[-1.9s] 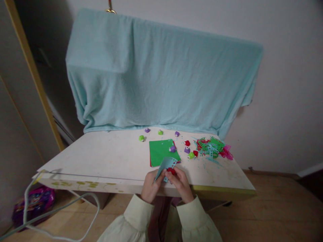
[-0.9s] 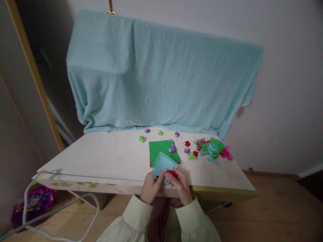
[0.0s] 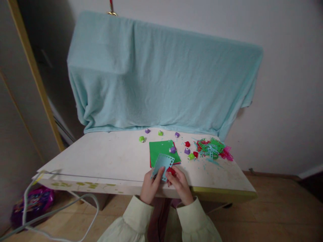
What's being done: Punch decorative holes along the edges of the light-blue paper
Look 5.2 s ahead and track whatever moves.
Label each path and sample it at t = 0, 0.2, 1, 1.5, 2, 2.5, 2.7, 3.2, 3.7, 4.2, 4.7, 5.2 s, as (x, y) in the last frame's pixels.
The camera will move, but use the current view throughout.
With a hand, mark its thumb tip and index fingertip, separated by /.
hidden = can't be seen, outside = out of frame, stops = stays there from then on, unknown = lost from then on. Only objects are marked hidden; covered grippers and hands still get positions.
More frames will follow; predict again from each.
light-blue paper square: (163, 165) (163, 165) (162, 165) (161, 164) (162, 165) (162, 165) (162, 164) (160, 165) (162, 164) (160, 166) (162, 167) (157, 162)
right hand: (167, 173)/(167, 173) (168, 172)/(167, 171) (174, 166)/(172, 167) (176, 165)/(172, 167) (174, 166)/(172, 167) (174, 166)/(172, 167) (174, 166)/(172, 167) (176, 165)/(173, 167) (176, 165)/(173, 167) (174, 165)/(172, 168) (173, 166)/(172, 169) (170, 168)/(169, 167)

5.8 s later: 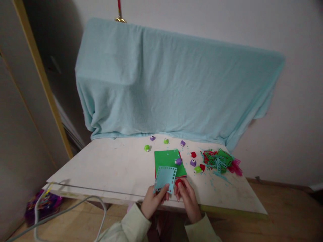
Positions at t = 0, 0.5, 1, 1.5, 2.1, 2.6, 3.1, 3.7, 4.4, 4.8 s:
red craft punch: (179, 183) (180, 182) (191, 180) (188, 180) (188, 179) (188, 178) (187, 178) (195, 174) stops
purple craft punch: (193, 163) (193, 163) (193, 163) (193, 163) (193, 163) (193, 163) (193, 163) (193, 163) (194, 163) (196, 154)
left hand: (167, 185)/(168, 199) (167, 184)/(168, 198) (166, 183)/(171, 191) (167, 184)/(171, 191) (168, 185)/(171, 192) (169, 185)/(172, 191) (168, 185)/(172, 191) (168, 185)/(171, 190) (166, 184)/(170, 196) (166, 184)/(170, 197)
right hand: (180, 182)/(176, 184) (181, 182)/(179, 183) (187, 179)/(189, 182) (185, 179)/(185, 181) (184, 180)/(186, 181) (185, 179)/(186, 181) (186, 180)/(186, 180) (196, 178)/(197, 172) (193, 165)/(193, 161) (196, 155)/(194, 152)

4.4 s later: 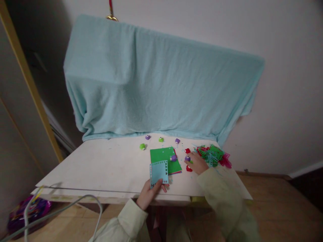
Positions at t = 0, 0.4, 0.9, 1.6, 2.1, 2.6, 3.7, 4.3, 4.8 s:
light-blue paper square: (159, 173) (160, 174) (159, 173) (160, 174) (160, 174) (161, 175) (165, 176) stops
purple craft punch: (188, 159) (189, 150) (175, 177) (171, 177) (172, 178) (172, 178) (169, 186) (171, 183) (171, 183)
right hand: (187, 161)/(187, 157) (189, 151)/(188, 148) (174, 180)/(174, 171) (173, 179)/(171, 173) (174, 179)/(172, 173) (174, 180)/(172, 174) (168, 189)/(168, 187) (168, 187)/(168, 186) (168, 186)/(167, 186)

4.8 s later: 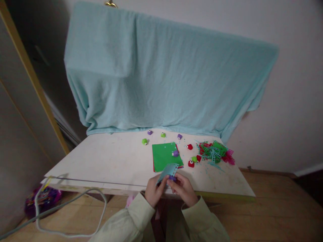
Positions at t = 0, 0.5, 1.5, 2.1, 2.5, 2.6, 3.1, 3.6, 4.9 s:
purple craft punch: (173, 177) (174, 178) (172, 179) (173, 178) (173, 178) (173, 178) (172, 178) (180, 176) hidden
right hand: (170, 181)/(169, 180) (170, 176)/(170, 179) (168, 180)/(169, 181) (169, 179)/(169, 181) (169, 179)/(168, 179) (169, 179)/(168, 179) (168, 179)/(168, 179) (181, 171)/(178, 175) unknown

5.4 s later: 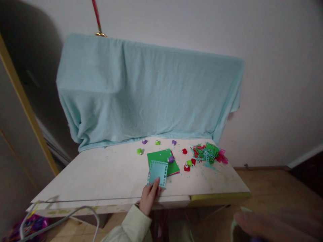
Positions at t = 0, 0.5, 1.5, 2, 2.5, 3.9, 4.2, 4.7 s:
light-blue paper square: (157, 173) (154, 171) (163, 177) (162, 174) (158, 176) (155, 181) stops
purple craft punch: hidden hidden (170, 173) (168, 175) (162, 180) (160, 191) (161, 185) (159, 185)
left hand: (159, 180)/(160, 194) (157, 179)/(160, 190) (159, 180)/(159, 192) (159, 177)/(154, 177) (156, 179)/(159, 174) (150, 172)/(156, 171) (154, 176)/(157, 171) (155, 177)/(158, 173)

